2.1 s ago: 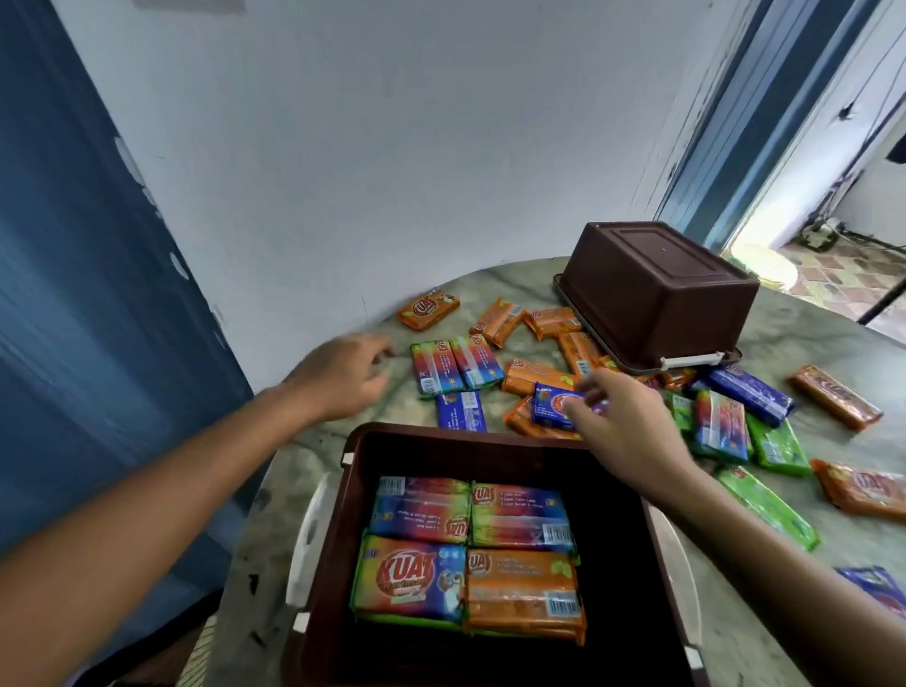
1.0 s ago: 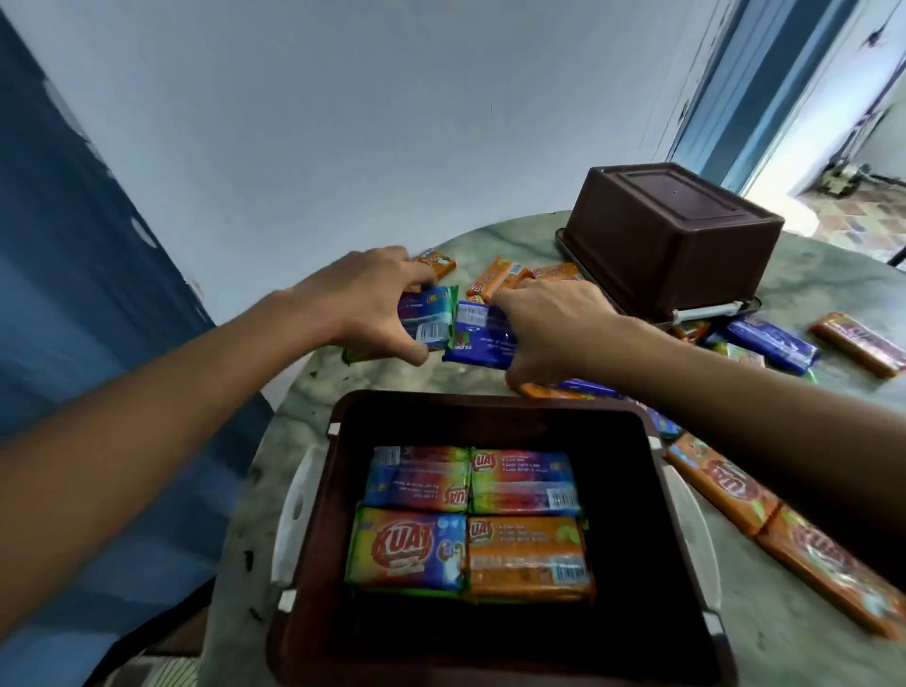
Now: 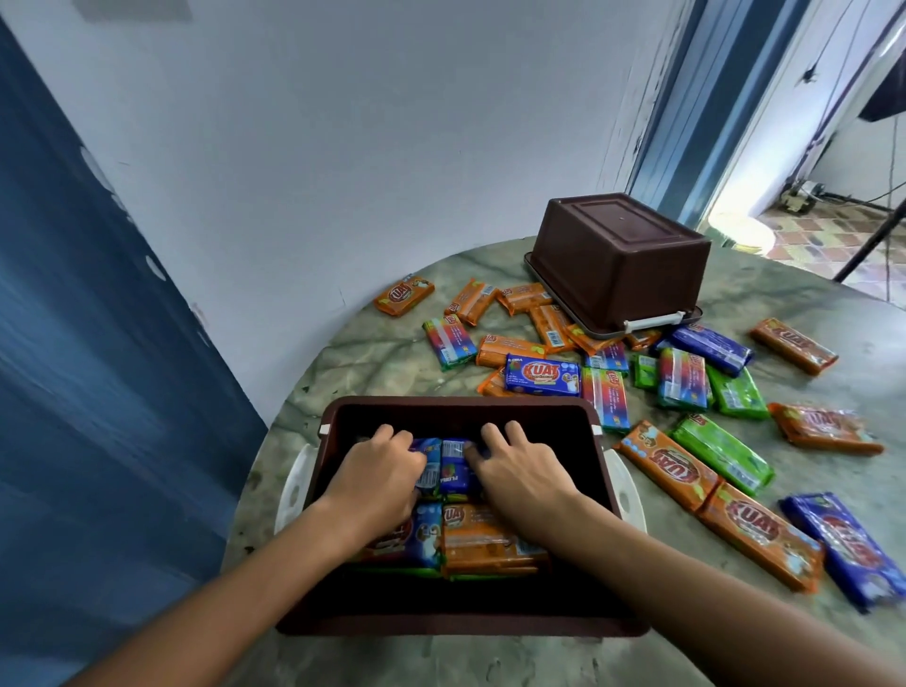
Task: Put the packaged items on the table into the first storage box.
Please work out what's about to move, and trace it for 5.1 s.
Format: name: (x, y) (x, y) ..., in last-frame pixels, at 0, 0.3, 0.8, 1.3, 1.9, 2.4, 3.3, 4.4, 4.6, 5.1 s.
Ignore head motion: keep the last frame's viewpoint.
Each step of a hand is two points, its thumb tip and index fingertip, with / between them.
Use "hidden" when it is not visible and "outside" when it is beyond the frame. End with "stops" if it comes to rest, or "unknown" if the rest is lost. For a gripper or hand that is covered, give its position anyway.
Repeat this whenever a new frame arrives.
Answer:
blue Kuat soap packet: (542, 375) (542, 375) (542, 375) (563, 381) (467, 413) (402, 522) outside stops
orange Kuat soap packet: (668, 465) (668, 465) (668, 465) (658, 458) (546, 414) (479, 529) outside stops
left hand: (424, 477)/(420, 453) (438, 491)/(426, 465) (569, 373)/(580, 352) (554, 402)/(571, 370) (461, 459)/(491, 390) (406, 543)/(421, 488) (437, 571)/(444, 442) (403, 564)/(444, 441) (406, 550)/(445, 437) (411, 569)/(447, 444)
right hand: (475, 479)/(466, 435) (481, 506)/(469, 445) (663, 413)/(656, 407) (638, 459)/(660, 442) (535, 451)/(537, 388) (477, 523)/(459, 490) (474, 570)/(456, 449) (483, 567)/(455, 454) (478, 557)/(455, 455) (481, 559)/(456, 447)

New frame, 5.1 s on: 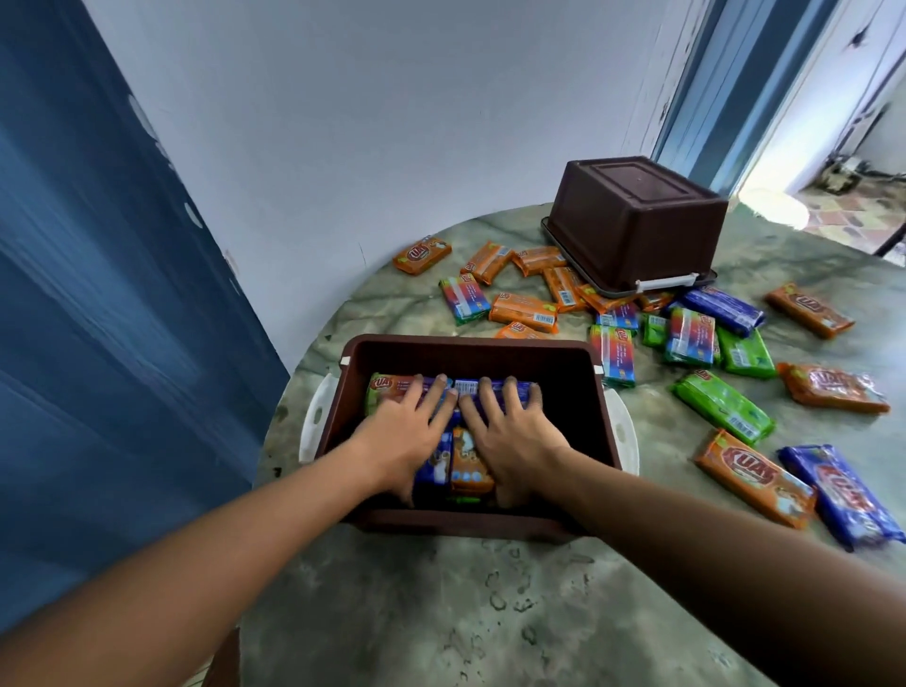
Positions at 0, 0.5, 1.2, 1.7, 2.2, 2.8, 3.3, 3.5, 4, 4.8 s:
brown storage box with white latches: (470, 436) (470, 436) (587, 494) (884, 682) outside (838, 624) stops
orange Kuat soap packet: (756, 479) (756, 479) (756, 479) (756, 479) (756, 479) (769, 474) (739, 477) (770, 443) (875, 600) (858, 594)
blue Kuat soap packet: (841, 494) (841, 494) (841, 494) (841, 494) (841, 494) (841, 494) (826, 481) (870, 461) outside outside
left hand: (421, 491)/(457, 382) (393, 353)/(386, 330) (464, 387)/(484, 417) (735, 556)/(812, 617) (777, 585)/(859, 629) (782, 481)/(797, 447) (739, 501)/(756, 451) (785, 482)/(783, 420) outside/(847, 550) outside/(892, 525)
right hand: (485, 485)/(465, 385) (511, 355)/(535, 312) (807, 485)/(812, 545) outside outside outside (823, 495)/(794, 449) (875, 476)/(831, 395) outside outside

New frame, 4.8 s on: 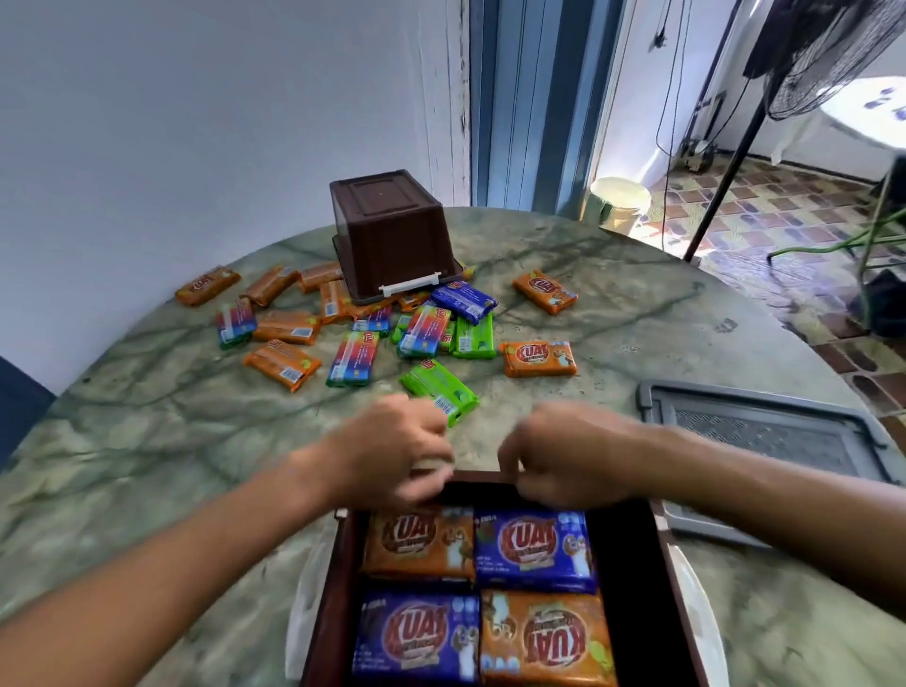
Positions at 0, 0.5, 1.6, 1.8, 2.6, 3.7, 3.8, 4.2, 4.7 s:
gray plastic box lid: (772, 453) (772, 453) (772, 453) (772, 453) (772, 453) (772, 453) (772, 453) (772, 453) (753, 465)
green soap packet: (440, 390) (446, 396) (415, 649) (420, 630) (427, 619) (404, 622) stops
orange Kuat soap packet: (538, 357) (537, 358) (534, 635) (533, 633) (524, 610) (534, 615) (534, 615) (534, 615) hidden
left hand: (449, 476)/(437, 473) (426, 397)/(461, 369) (403, 676)/(434, 591) (403, 648)/(415, 593) (449, 665)/(456, 519) (514, 651)/(547, 532) (506, 675)/(550, 531) (596, 558)/(590, 508) (799, 462)/(752, 440)
right hand: (518, 469)/(508, 476) (522, 371)/(507, 343) outside/(500, 597) (537, 664)/(502, 614) outside/(497, 533) (558, 548)/(540, 571) (545, 564)/(542, 566) (634, 526)/(629, 540) outside

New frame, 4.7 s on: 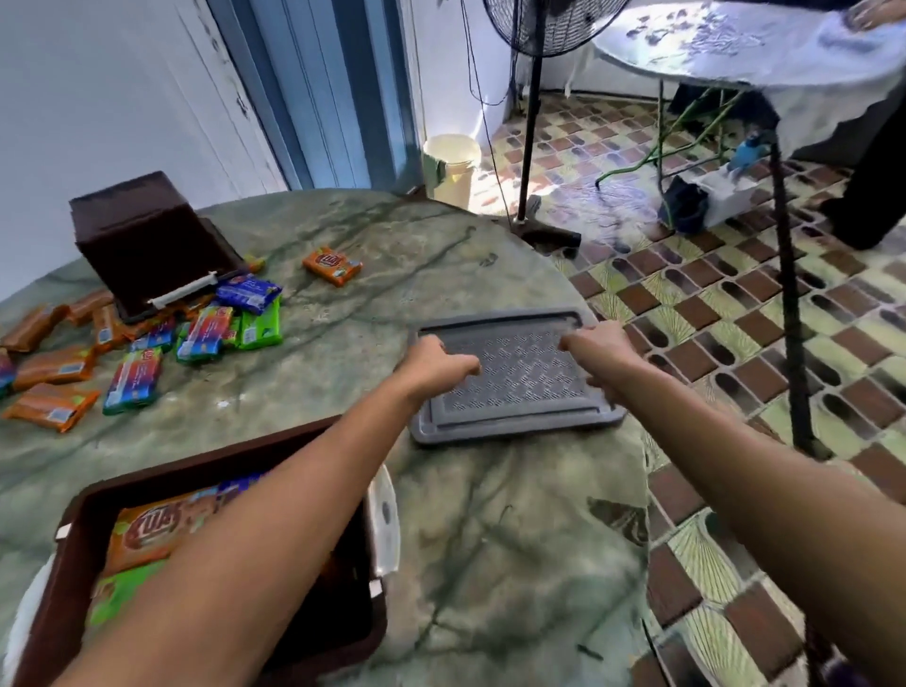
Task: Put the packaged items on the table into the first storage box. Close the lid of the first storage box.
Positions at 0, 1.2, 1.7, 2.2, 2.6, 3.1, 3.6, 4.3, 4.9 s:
brown storage box with white latches: (212, 567) (212, 567) (212, 567) (212, 567) (243, 685) (241, 650) (80, 628) (97, 625) (86, 587)
gray plastic box lid: (515, 373) (235, 538) (249, 539) (246, 548) (241, 551) (208, 543) outside outside outside
left hand: (481, 364)/(457, 356) (27, 621)/(26, 586) (64, 610)/(30, 571) (100, 602)/(56, 542) (51, 575)/(61, 572) (2, 591)/(31, 624) outside outside outside
right hand: (559, 345)/(561, 348) (352, 494)/(346, 483) (354, 503)/(374, 463) (319, 529)/(357, 478) (351, 495)/(365, 466) (293, 434)/(325, 484) (81, 421)/(127, 463) (82, 421)/(131, 459) (150, 466)/(136, 409)

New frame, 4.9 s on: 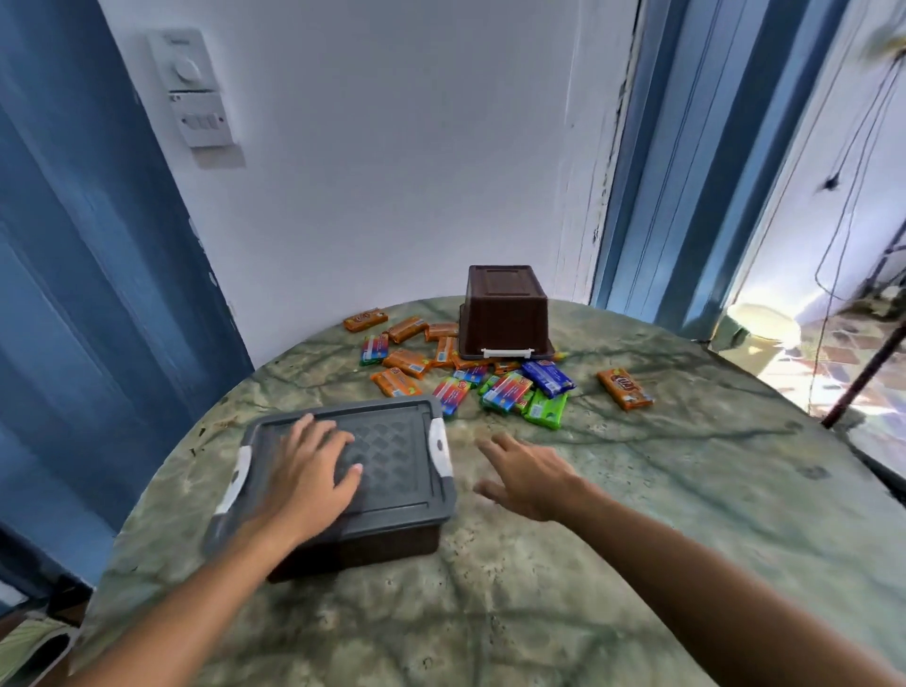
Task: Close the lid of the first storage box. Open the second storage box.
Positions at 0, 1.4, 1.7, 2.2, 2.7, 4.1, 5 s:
brown storage box with white latches: (504, 310) (504, 310) (504, 310) (504, 310) (504, 310) (549, 268) (762, 518)
gray plastic box lid: hidden hidden hidden hidden hidden (556, 257) (738, 505)
left hand: (357, 464)/(348, 444) (677, 440)/(646, 418) (708, 415)/(673, 394) (671, 386)/(640, 367) (623, 356)/(592, 341) (555, 276)/(541, 265) (839, 614)/(856, 659)
right hand: (472, 480)/(477, 432) (746, 389)/(708, 355) (756, 357)/(719, 331) (684, 347)/(651, 332) (612, 330)/(586, 322) (545, 223)/(527, 221) (655, 428)/(647, 430)

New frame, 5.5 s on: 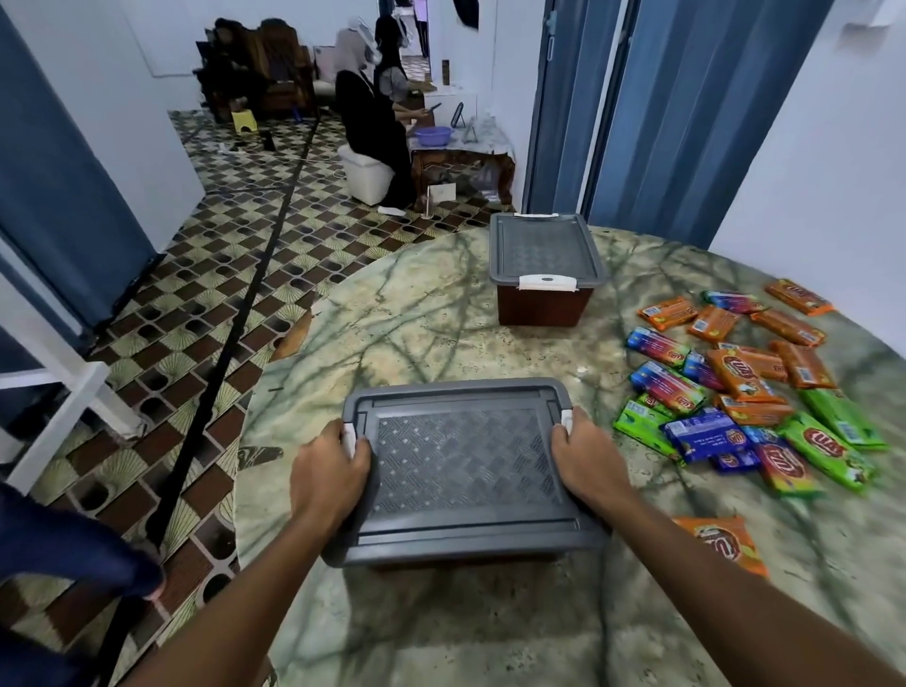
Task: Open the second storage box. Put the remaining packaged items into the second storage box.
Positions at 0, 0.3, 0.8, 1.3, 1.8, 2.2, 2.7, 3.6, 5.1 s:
brown storage box with white latches: (460, 558) (466, 559) (466, 559) (466, 559) (466, 559) (466, 559) (466, 559) (466, 559) (483, 485)
gray plastic box lid: (462, 467) (461, 470) (461, 469) (461, 470) (462, 470) (463, 468) (465, 468) (363, 330) (367, 364)
left hand: (358, 433)/(352, 439) (357, 432)/(352, 438) (357, 434)/(350, 441) (359, 436)/(355, 436) (356, 445)/(337, 433) (329, 467)/(346, 469) (338, 455)/(336, 455) (293, 350)/(289, 341) (381, 400)/(395, 421)
right hand: (560, 417)/(570, 411) (562, 417)/(572, 417) (561, 422)/(571, 433) (559, 424)/(571, 424) (560, 428)/(572, 415) (585, 438)/(571, 452) (582, 433)/(582, 437) (442, 326)/(446, 327) (602, 417)/(593, 450)

